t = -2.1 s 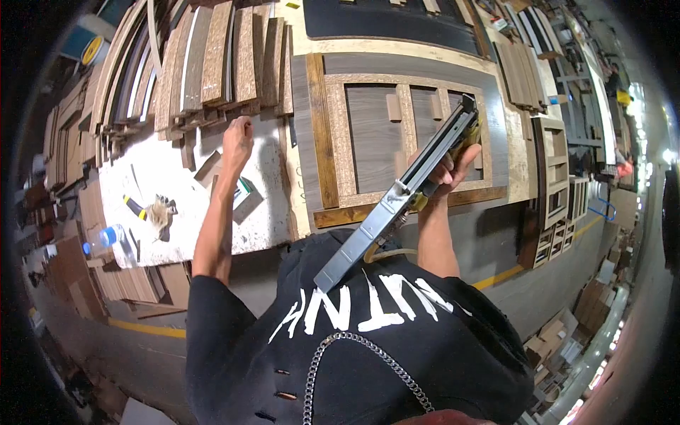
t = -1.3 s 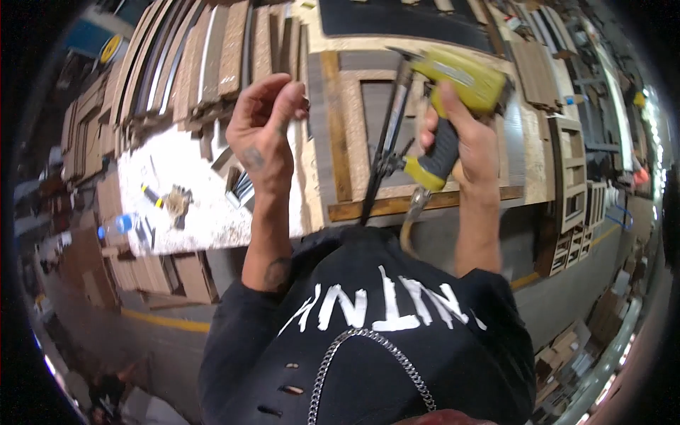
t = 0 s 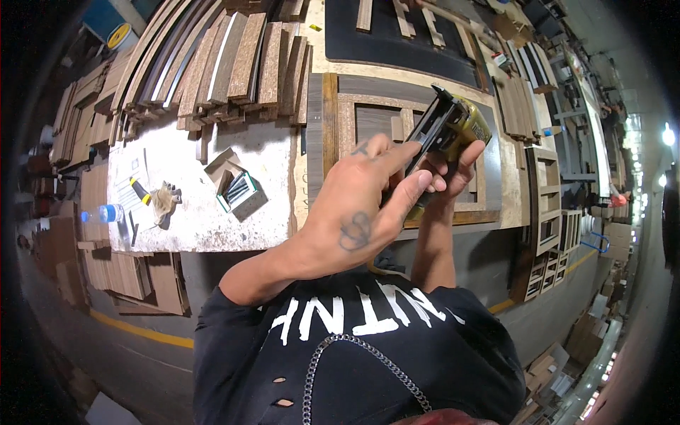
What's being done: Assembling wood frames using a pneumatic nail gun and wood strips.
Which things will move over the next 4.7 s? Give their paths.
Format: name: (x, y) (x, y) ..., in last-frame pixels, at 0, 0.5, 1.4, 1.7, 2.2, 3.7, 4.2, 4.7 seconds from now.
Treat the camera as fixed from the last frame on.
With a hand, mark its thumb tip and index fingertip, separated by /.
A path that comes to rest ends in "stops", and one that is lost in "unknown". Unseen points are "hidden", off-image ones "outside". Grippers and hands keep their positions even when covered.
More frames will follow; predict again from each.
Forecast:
yellow pneumatic nail gun: (444, 143) (433, 139) (398, 171) (390, 163) (397, 164) (390, 164) (378, 155) (379, 154)
strip of metal nails: hidden hidden hidden hidden hidden (240, 169) (366, 123) (380, 104)
left hand: (428, 180)/(419, 148) (403, 150)/(405, 147) (234, 179)/(236, 174) (234, 184)/(235, 180) (228, 181)/(237, 162) (238, 170)/(236, 162) (368, 123)/(364, 91) (382, 117)/(383, 84)
right hand: (488, 147)/(437, 127) (480, 143)/(425, 126) (421, 157)/(405, 159) (416, 151)/(400, 173) (419, 152)/(406, 171) (424, 147)/(396, 149) (419, 139)/(384, 139) (417, 141)/(383, 137)

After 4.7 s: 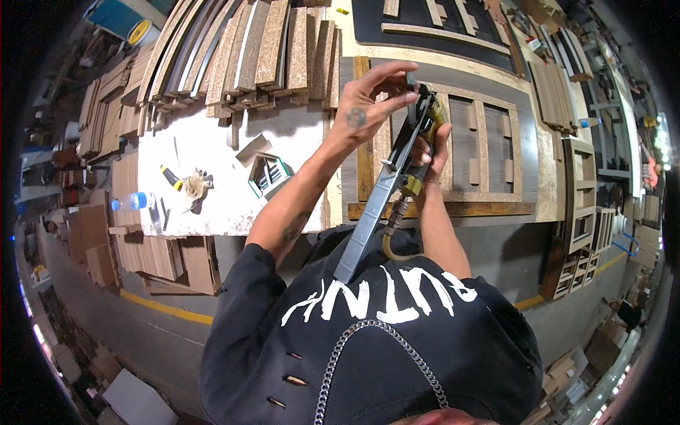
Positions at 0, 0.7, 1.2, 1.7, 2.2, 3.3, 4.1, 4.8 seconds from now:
yellow pneumatic nail gun: (413, 140) (411, 141) (413, 140) (409, 140) (407, 141) (434, 141) (502, 172) (579, 172)
strip of metal nails: (412, 89) (400, 113) (402, 112) (408, 77) (394, 112) hidden hidden hidden
left hand: (415, 103)/(414, 68) (394, 114)/(397, 84) (399, 125)/(401, 89) (410, 96)/(408, 60) (392, 113)/(390, 78) (298, 138)/(329, 126) (345, 128)/(386, 104) (432, 191)/(448, 176)
right hand: (453, 128)/(417, 123) (454, 126)/(414, 117) (454, 126)/(415, 116) (454, 123)/(421, 135) (453, 124)/(414, 115) (473, 133)/(443, 142) (540, 201)/(485, 174) (577, 175)/(563, 164)

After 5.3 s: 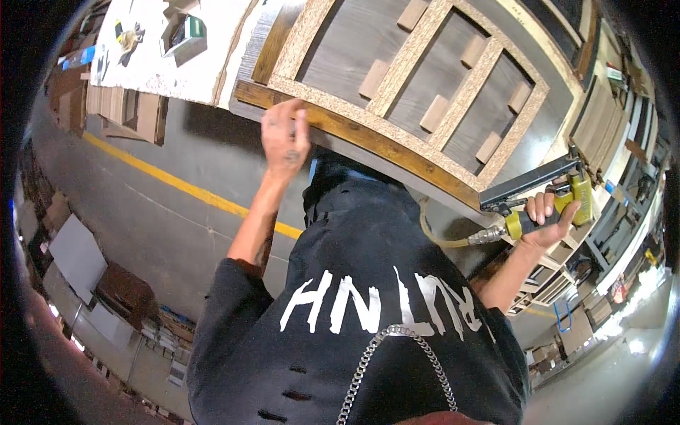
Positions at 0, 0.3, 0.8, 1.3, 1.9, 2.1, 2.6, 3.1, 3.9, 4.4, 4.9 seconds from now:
yellow pneumatic nail gun: (547, 197) (505, 190) (489, 222) (467, 216) (528, 168) (533, 157) (533, 143) stops
left hand: (304, 112)/(300, 101) (370, 139)/(374, 112) (360, 145)/(363, 115) (392, 64)/(388, 34) outside (354, 0)/outside (348, 4)/outside outside (445, 34)/outside (443, 26)/outside (440, 23)/outside
right hand: (576, 205)/(555, 176) (494, 190)/(500, 181) (472, 213)/(471, 212) (446, 219)/(454, 220) (517, 165)/(530, 170) (523, 156)/(538, 162) (512, 131)/(538, 146) (505, 122)/(534, 144) (497, 125)/(527, 144) (501, 163)/(509, 164) (375, 95)/(394, 100)

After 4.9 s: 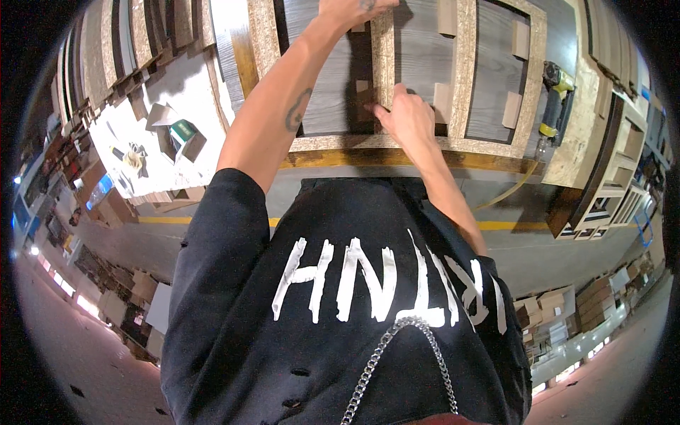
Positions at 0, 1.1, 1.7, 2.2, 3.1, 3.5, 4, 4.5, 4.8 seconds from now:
yellow pneumatic nail gun: (555, 96) (558, 93) (530, 31) outside outside outside outside (427, 162) (420, 164)
left hand: outside (399, 10)/outside (406, 15)/outside (411, 12)/outside (409, 15)/outside (409, 11)/outside (408, 7)/outside (410, 2)/outside outside
right hand: (377, 107)/(398, 101) (541, 89)/(562, 94) (518, 49)/(524, 43) (460, 5)/outside (452, 2)/outside outside (457, 19)/outside (443, 178)/(433, 143) (434, 173)/(424, 143)

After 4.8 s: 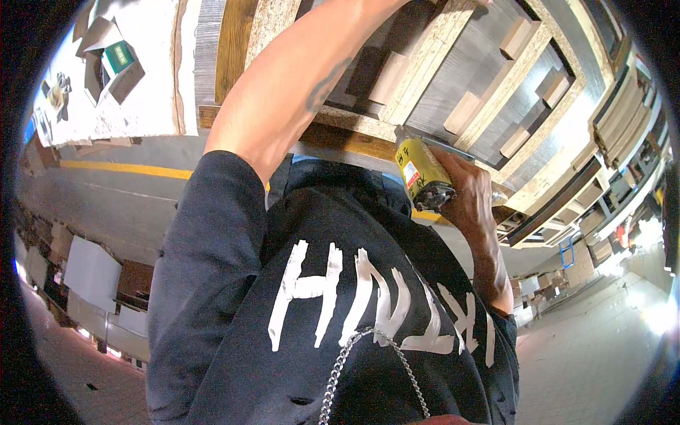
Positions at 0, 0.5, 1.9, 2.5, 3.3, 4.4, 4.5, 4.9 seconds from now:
yellow pneumatic nail gun: (425, 173) (425, 171) (501, 166) (567, 147) stops
left hand: outside outside outside (301, 5)/outside outside unknown
right hand: (428, 182)/(430, 148) (428, 183)/(431, 150) (484, 168)/(497, 154) (539, 131)/(542, 137) (542, 125)/(547, 141) (556, 97)/(556, 122) (555, 97)/(557, 122) (556, 103)/(563, 121)

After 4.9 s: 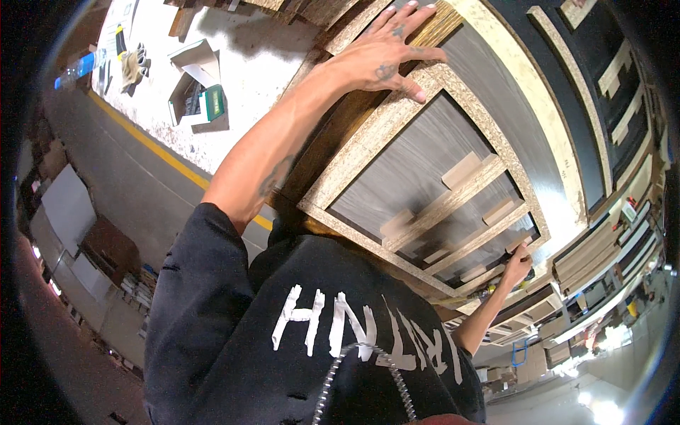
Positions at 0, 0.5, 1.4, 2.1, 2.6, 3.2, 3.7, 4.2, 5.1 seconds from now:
yellow pneumatic nail gun: (526, 276) (514, 283) (480, 119) (477, 117) (485, 118) (486, 114) (502, 213) (417, 269) (355, 241)
left hand: (424, 103)/(445, 56) (422, 99)/(442, 53) (431, 103)/(449, 50) (431, 101)/(448, 49) (431, 98)/(451, 53) (429, 98)/(451, 52) (400, 135)/(397, 56) (347, 174)/(334, 103) (341, 160)/(330, 104)
right hand: (523, 243)/(528, 255) (514, 275)/(528, 281) (482, 149)/(492, 117) (472, 152)/(490, 126) (488, 159)/(495, 119) (485, 167)/(494, 128) (479, 223)/(498, 214) (406, 273)/(421, 263) (360, 264)/(366, 234)

